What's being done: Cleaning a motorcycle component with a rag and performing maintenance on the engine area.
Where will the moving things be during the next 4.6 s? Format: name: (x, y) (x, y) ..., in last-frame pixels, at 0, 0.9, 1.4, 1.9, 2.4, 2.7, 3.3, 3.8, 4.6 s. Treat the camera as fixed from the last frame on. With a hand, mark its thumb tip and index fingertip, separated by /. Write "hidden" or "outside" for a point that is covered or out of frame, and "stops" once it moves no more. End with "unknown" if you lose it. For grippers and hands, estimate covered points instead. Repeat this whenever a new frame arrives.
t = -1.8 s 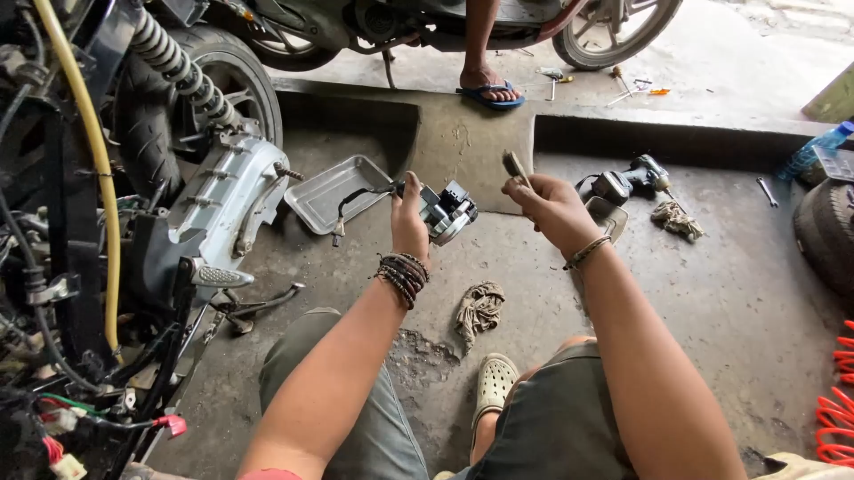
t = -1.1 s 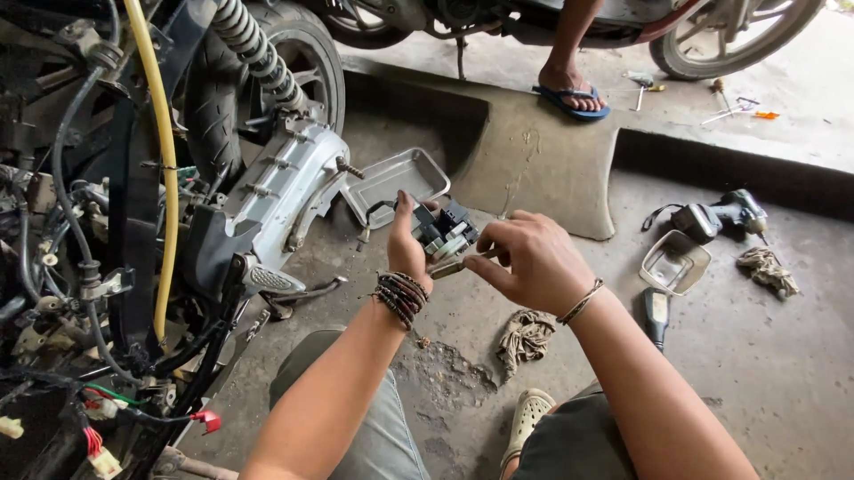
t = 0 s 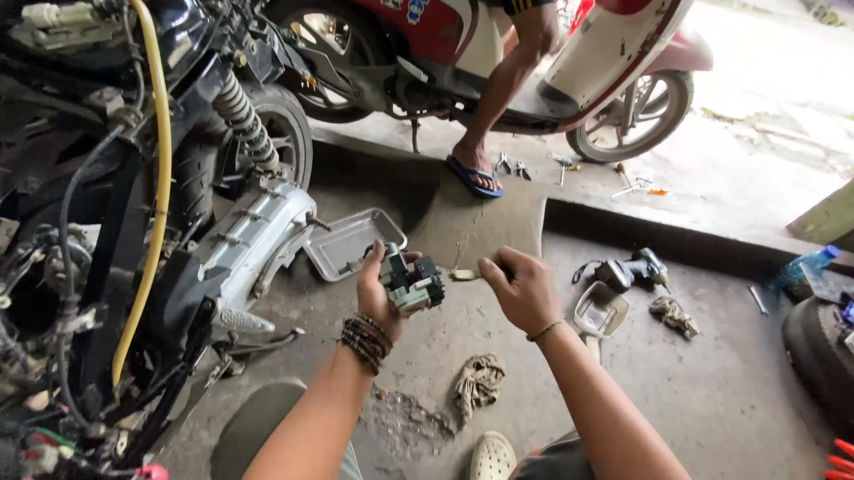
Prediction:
black and silver ignition switch with cable: (412, 283) (440, 354) (417, 350) (430, 375) (429, 380) (429, 390) (433, 406) (428, 375) (449, 353)
small pale cleaning brush: (471, 275) (489, 315) (458, 280) (460, 250) (482, 293) (499, 335) (486, 444) (476, 352) (551, 224)
left hand: (377, 241)/(409, 254) (417, 314)/(449, 332) (385, 320)/(426, 328) (390, 326)/(438, 344) (397, 324)/(447, 344) (407, 328)/(438, 346) (414, 352)/(416, 356) (412, 323)/(415, 329) (436, 288)/(469, 325)
right hand: (478, 261)/(498, 282) (463, 353)/(470, 368) (488, 356)/(496, 371) (457, 347)/(465, 356) (482, 350)/(488, 365) (476, 361)/(487, 373) (458, 368)/(481, 373) (456, 330)/(481, 330) (481, 313)/(486, 324)

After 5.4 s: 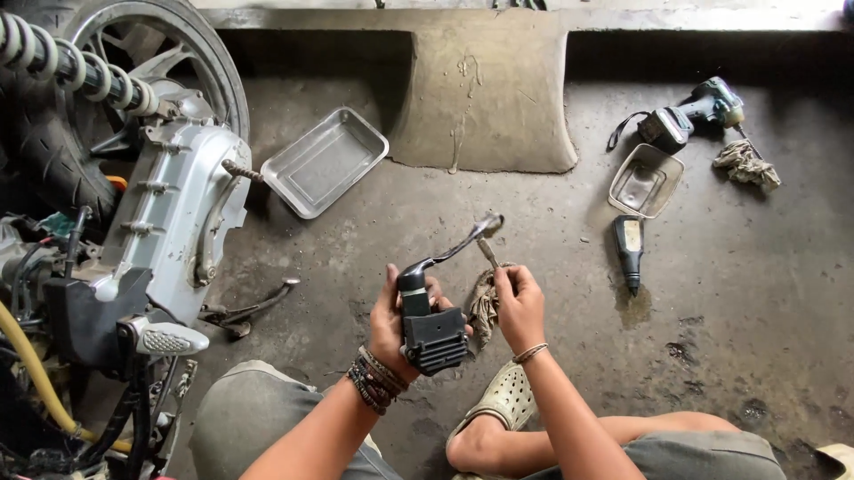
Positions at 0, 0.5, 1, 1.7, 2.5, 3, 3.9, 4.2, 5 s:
black and silver ignition switch with cable: (431, 331) (434, 316) (409, 307) (414, 315) (409, 300) (386, 287) (365, 285) (363, 289) (381, 292)
small pale cleaning brush: (490, 256) (552, 309) (471, 361) (438, 379) stops
dirty gray-brown rag: (483, 307) (483, 307) (483, 307) (496, 292) (477, 298) (391, 288) (394, 294) (493, 301) (462, 327)
left hand: (387, 261)/(434, 302) (388, 255)/(435, 271) (365, 270)/(400, 294) (373, 290)/(397, 300) (366, 272)/(391, 277) (354, 260)/(376, 250) (342, 261)/(359, 261) (311, 274)/(346, 275) (336, 276)/(367, 281)
right hand: (497, 274)/(494, 284) (509, 289)/(509, 302) (476, 349)/(481, 347) (483, 331)/(486, 326) (504, 291)/(501, 287) (402, 322)/(408, 279) (418, 313)/(402, 289) (527, 279)/(511, 258) (512, 307)/(502, 285)

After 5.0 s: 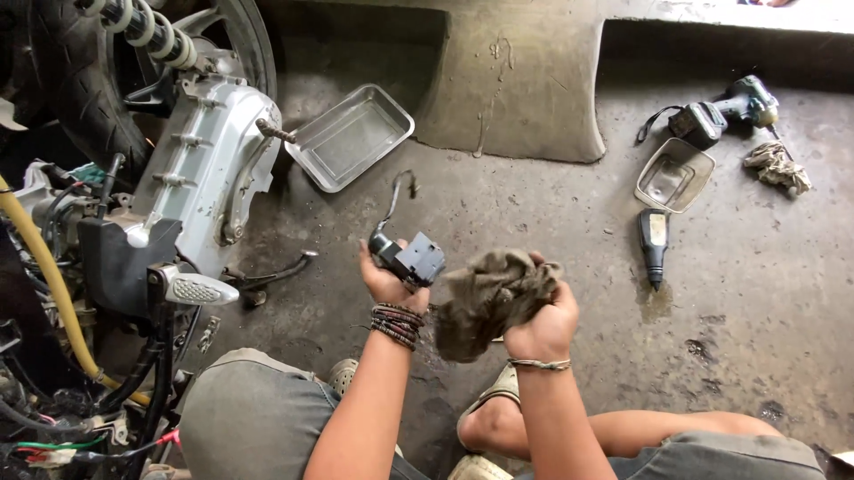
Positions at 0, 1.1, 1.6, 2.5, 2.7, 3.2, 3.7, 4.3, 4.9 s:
black and silver ignition switch with cable: (410, 259) (427, 263) (448, 286) (449, 274) (467, 268) (420, 279) (437, 273) (429, 258) (492, 247)
dirty gray-brown rag: (491, 299) (444, 270) (503, 298) (480, 266) (491, 260) (457, 303) (497, 269) (453, 274) (512, 266)
left hand: (365, 240)/(396, 247) (409, 231)/(447, 240) (404, 242)/(443, 259) (397, 255)/(424, 263) (428, 245)/(418, 257) (386, 240)/(440, 242) (408, 238)/(448, 248) (415, 236)/(452, 252) (481, 225)/(492, 248)
right hand: (545, 279)/(535, 257) (432, 296)/(442, 257) (556, 270)/(530, 256) (490, 263)/(468, 248) (470, 271)/(490, 246) (461, 280)/(451, 281) (533, 283)/(521, 263) (453, 303)/(449, 284) (495, 318)/(512, 274)

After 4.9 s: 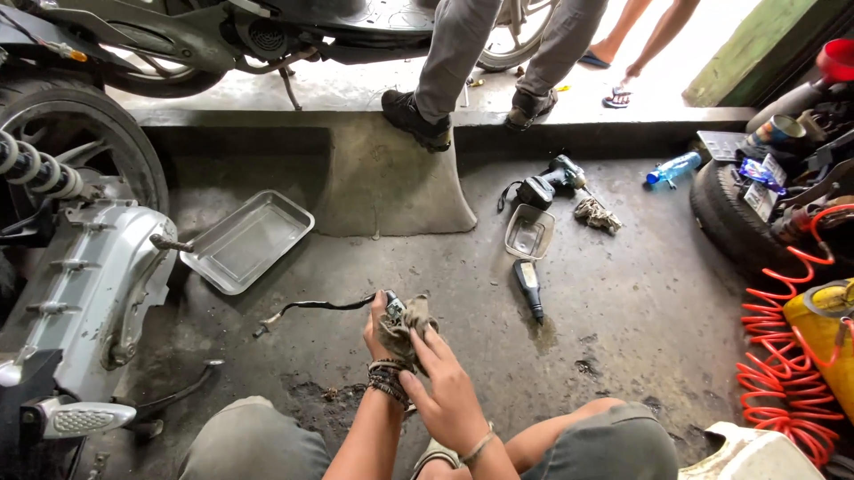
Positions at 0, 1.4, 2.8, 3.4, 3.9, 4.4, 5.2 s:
black and silver ignition switch with cable: (394, 312) (430, 312) (436, 332) (444, 323) (469, 328) (488, 362) (469, 337)
dirty gray-brown rag: (411, 324) (445, 297) (455, 340) (466, 328) (473, 311) (482, 392) (480, 345)
left hand: (380, 294)/(394, 313) (417, 294)/(431, 292) (428, 288)/(445, 300) (437, 303)/(444, 300) (461, 310)/(465, 324) (494, 325)/(481, 325) (462, 313)/(458, 328)
right hand: (402, 372)/(412, 331) (441, 323)/(444, 296) (471, 338)/(458, 330) (463, 354)/(460, 340) (472, 338)/(481, 317) (517, 336)/(479, 328) (486, 358)/(486, 340)

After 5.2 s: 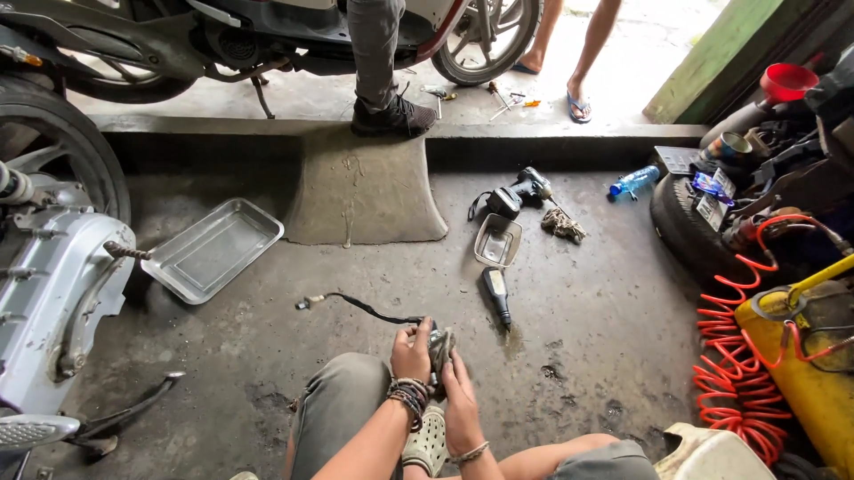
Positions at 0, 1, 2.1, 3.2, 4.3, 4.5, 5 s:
black and silver ignition switch with cable: (434, 345) (415, 367) (328, 397) (378, 370) (371, 401) (368, 377) (362, 387)
dirty gray-brown rag: (443, 353) (446, 345) (332, 370) (388, 345) (369, 366) (422, 386) (361, 349)
left hand: (426, 322)/(423, 337) (396, 328)/(400, 334) (312, 371)/(337, 361) (367, 350)/(366, 342) (355, 361)/(372, 362) (349, 357)/(354, 363) (346, 356)/(365, 354)
right hand: (448, 366)/(450, 348) (469, 346)/(447, 336) (330, 416)/(328, 371) (404, 364)/(397, 353) (385, 372)/(397, 391) (460, 357)/(435, 353) (373, 376)/(368, 355)

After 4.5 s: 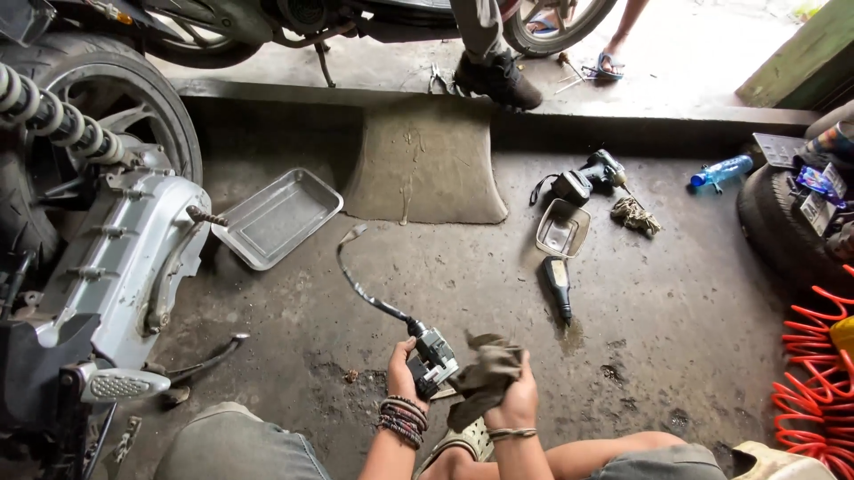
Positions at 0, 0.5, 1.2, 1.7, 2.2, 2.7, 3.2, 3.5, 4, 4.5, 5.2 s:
black and silver ignition switch with cable: (432, 360) (423, 369) (437, 362) (407, 337) (381, 342) (379, 344) (395, 357) (423, 361) (421, 374) (417, 361) (428, 361)
dirty gray-brown rag: (486, 375) (428, 333) (453, 373) (472, 344) (436, 388) (431, 389) (391, 333) (462, 345) (428, 348) (431, 337) (456, 358)
left hand: (413, 338)/(418, 344) (409, 337)/(427, 337) (417, 341)/(421, 338) (384, 316)/(404, 310) (356, 325)/(385, 316) (355, 327)/(385, 319) (387, 327)/(399, 321) (408, 337)/(424, 335) stops
right hand: (527, 349)/(501, 343) (441, 362)/(434, 338) (468, 357)/(450, 343) (491, 336)/(480, 328) (463, 375)/(453, 361) (447, 387)/(442, 391) (413, 362)/(406, 331) (491, 337)/(471, 340) (440, 361)/(431, 357) (438, 362)/(428, 347) (471, 342)/(449, 339)

